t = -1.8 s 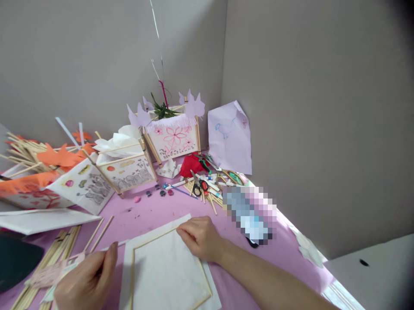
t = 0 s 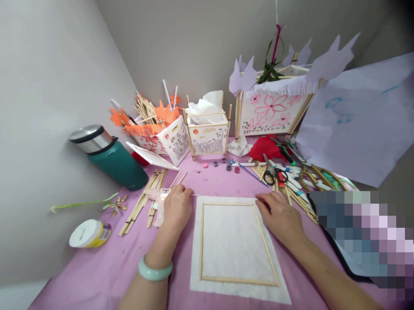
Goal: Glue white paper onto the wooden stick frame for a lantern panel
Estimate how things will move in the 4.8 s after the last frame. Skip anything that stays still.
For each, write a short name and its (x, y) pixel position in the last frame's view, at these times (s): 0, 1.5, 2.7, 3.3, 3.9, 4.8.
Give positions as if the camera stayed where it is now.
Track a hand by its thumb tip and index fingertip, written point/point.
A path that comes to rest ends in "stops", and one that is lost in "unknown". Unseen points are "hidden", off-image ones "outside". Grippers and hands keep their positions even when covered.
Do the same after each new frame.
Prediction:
left hand: (187, 195)/(192, 194) (197, 198)/(198, 199) (217, 206)/(223, 207) (209, 199)/(214, 199) (197, 199)/(202, 200) (197, 201)/(202, 199)

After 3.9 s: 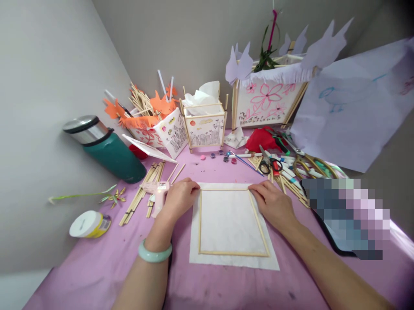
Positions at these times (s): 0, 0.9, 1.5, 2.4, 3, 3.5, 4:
left hand: (195, 189)/(200, 190) (196, 190)/(200, 189) (192, 263)/(201, 259) (190, 266)/(199, 260) (206, 277)/(213, 275) (163, 217)/(155, 211) (153, 205)/(144, 201)
right hand: (253, 190)/(249, 189) (253, 191)/(250, 188) (241, 247)/(234, 244) (221, 260)/(209, 253) (283, 272)/(279, 269) (289, 280)/(284, 269) (288, 278)/(281, 266)

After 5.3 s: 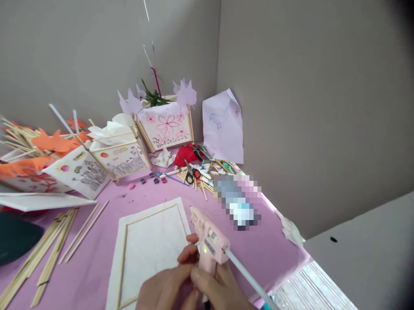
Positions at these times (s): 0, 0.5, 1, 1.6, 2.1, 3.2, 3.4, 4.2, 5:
pink hot glue gun: (209, 242) (213, 237) (209, 221) (189, 207) (186, 208) (185, 209) (185, 210) (211, 278) (211, 283)
right hand: (192, 269)/(188, 244) (200, 253)/(198, 245) (196, 232)/(193, 232) (180, 214)/(178, 228) (180, 217)/(178, 233) (179, 218)/(179, 235) (178, 220)/(178, 236) (206, 301)/outside (202, 302)/outside

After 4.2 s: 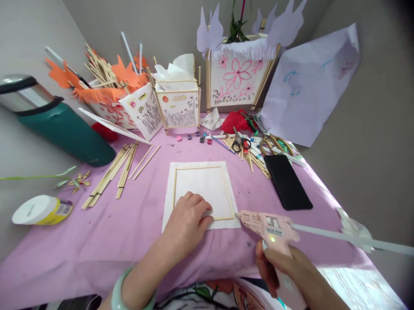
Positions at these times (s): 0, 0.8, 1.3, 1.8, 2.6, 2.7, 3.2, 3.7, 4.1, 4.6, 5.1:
pink hot glue gun: (272, 234) (268, 238) (268, 240) (269, 241) (183, 192) (168, 195) (118, 170) (116, 173) (114, 177) stops
left hand: (209, 215)/(212, 213) (209, 218)/(213, 222) (210, 218)/(213, 222) (209, 218)/(212, 222) (183, 222)/(191, 205) (169, 213)/(177, 203) (116, 180)/(112, 177) (130, 179)/(125, 169) (210, 215)/(215, 217) (210, 216)/(213, 222) (210, 218)/(213, 222)
right hand: (264, 249)/(269, 273) (255, 248)/(258, 266) (260, 252)/(264, 279) (262, 252)/(264, 281) (169, 228)/(180, 181) (153, 245)/(167, 190) (240, 185)/(240, 191) (228, 185)/(231, 192) stops

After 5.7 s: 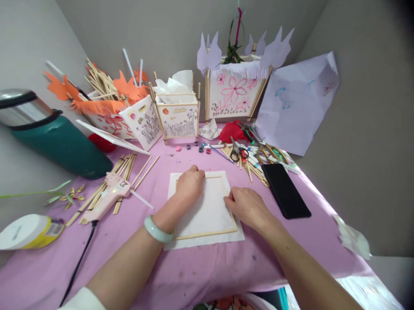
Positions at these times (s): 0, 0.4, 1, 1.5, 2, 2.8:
left hand: (201, 177)/(203, 178) (200, 177)/(203, 179) (211, 198)/(214, 200) (220, 229)/(224, 235) (220, 230)/(224, 237) (204, 176)/(207, 180)

